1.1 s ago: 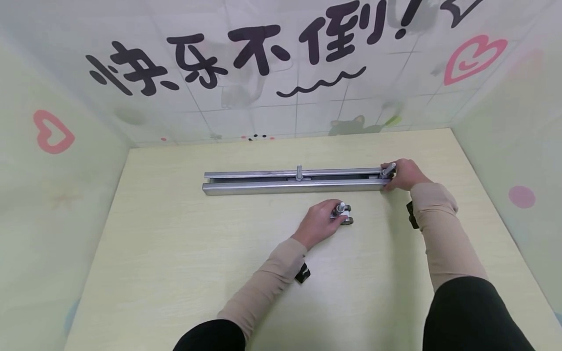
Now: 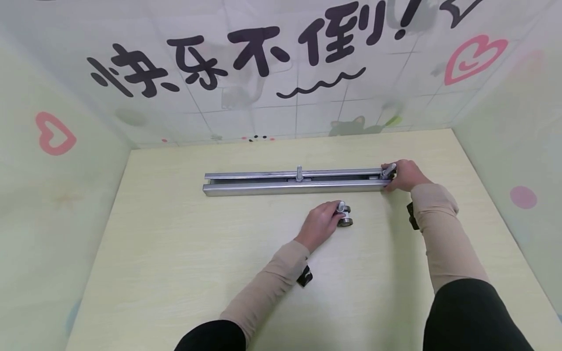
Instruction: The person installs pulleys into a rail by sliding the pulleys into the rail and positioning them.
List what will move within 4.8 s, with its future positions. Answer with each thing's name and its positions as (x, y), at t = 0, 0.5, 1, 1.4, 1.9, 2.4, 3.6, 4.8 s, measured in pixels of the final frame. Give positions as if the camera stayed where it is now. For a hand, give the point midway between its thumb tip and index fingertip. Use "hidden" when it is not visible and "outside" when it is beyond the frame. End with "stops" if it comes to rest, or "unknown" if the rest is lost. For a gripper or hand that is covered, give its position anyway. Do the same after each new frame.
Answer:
metal pulley with wheels and bolt: (343, 214) (326, 211) (293, 209) (271, 209) (246, 209) (223, 209) (190, 199) (192, 184)
left hand: (334, 208) (315, 205) (283, 202) (260, 202) (235, 202) (212, 203) (177, 195) (180, 179)

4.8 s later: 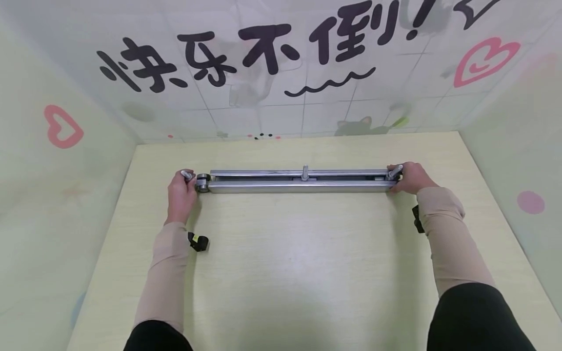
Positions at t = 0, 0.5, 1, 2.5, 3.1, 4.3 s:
metal pulley with wheels and bolt: (198, 181) (201, 179) (205, 177) (217, 176) (215, 175) (222, 174)
left hand: (186, 175) (192, 173) (198, 172) (212, 172) (208, 171) (216, 170)

